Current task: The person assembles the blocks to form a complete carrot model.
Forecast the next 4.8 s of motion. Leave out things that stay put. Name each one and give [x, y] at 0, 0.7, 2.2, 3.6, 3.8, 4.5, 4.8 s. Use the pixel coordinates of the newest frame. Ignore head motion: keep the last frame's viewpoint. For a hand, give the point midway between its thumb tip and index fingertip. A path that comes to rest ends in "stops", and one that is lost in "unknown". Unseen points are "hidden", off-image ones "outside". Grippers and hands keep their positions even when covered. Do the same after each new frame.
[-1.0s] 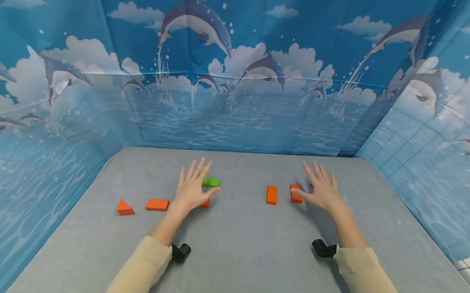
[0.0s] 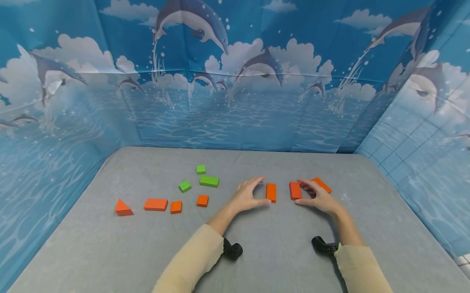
orange rectangular block: [271, 192] [271, 193] [246, 194] stops
red-orange rectangular block: [295, 190] [295, 191] [296, 191] [256, 194] stops
left hand: [275, 189] [278, 191] [253, 195] stops
right hand: [304, 190] [304, 190] [303, 190] [263, 195] [263, 195] [320, 176] [332, 183]

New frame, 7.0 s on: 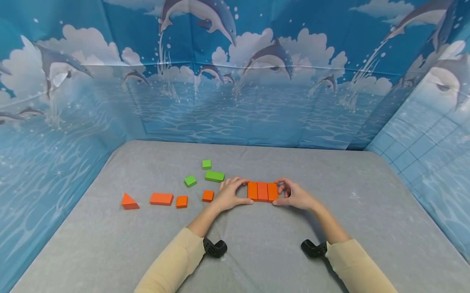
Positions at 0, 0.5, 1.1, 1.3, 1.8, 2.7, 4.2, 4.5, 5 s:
small orange square block: [208, 196] [208, 196] [208, 196] [208, 196] [208, 196] [208, 196] [271, 202] [271, 204] [269, 206]
left hand: [258, 191] [259, 191] [259, 191] [258, 191] [238, 185] [215, 196] [278, 202] [277, 205] [276, 206]

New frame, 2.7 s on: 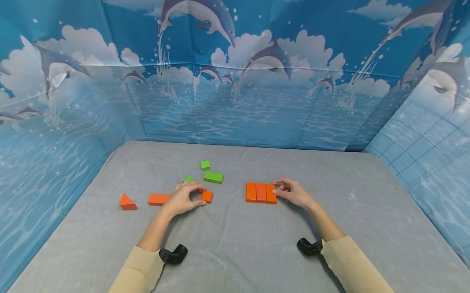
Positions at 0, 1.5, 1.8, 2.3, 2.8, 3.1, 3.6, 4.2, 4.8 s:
small orange square block: [207, 196] [269, 203] [269, 205] stops
left hand: [214, 197] [277, 203] [275, 206] [274, 207] [273, 206] [273, 206] [246, 188] [201, 196] [188, 203]

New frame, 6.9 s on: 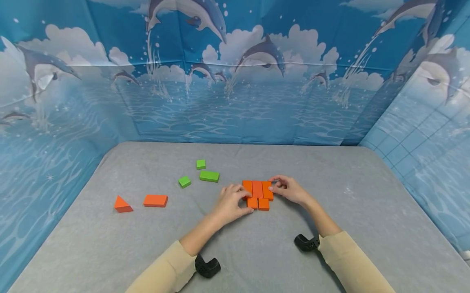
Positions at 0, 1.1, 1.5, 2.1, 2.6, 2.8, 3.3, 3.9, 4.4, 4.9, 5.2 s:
red-orange rectangular block: [156, 201] [156, 201] [156, 201] [156, 201] [156, 201] [155, 200] [156, 201] [185, 192] [236, 197] [262, 208] [261, 214]
left hand: [260, 204] [261, 203] [247, 195] [182, 192] [160, 199] [159, 201] [159, 202] [189, 195] [239, 199] [265, 209] [264, 214]

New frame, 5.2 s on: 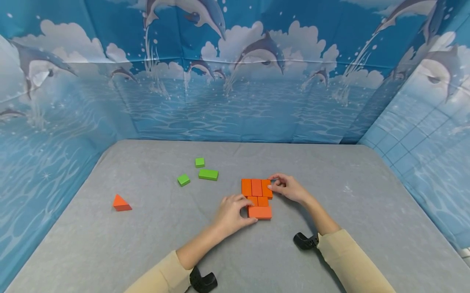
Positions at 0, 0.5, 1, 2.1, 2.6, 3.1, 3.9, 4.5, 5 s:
orange triangular block: [121, 203] [121, 203] [121, 203] [121, 203] [121, 203] [121, 203] [121, 204] [126, 201] [168, 187]
left hand: [263, 213] [262, 214] [262, 214] [256, 206] [191, 184] [136, 189] [130, 202] [133, 200] [175, 187]

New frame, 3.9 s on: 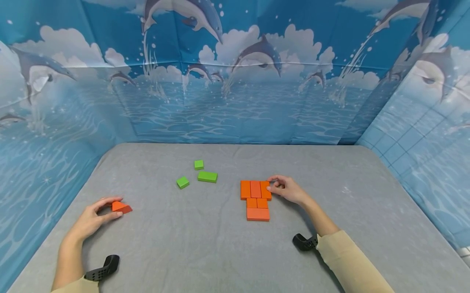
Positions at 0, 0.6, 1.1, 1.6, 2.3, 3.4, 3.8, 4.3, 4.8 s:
orange triangular block: [120, 207] [125, 203] [167, 190] [221, 193] [259, 218] stops
left hand: [129, 204] [133, 202] [174, 190] [229, 195] [269, 221] stops

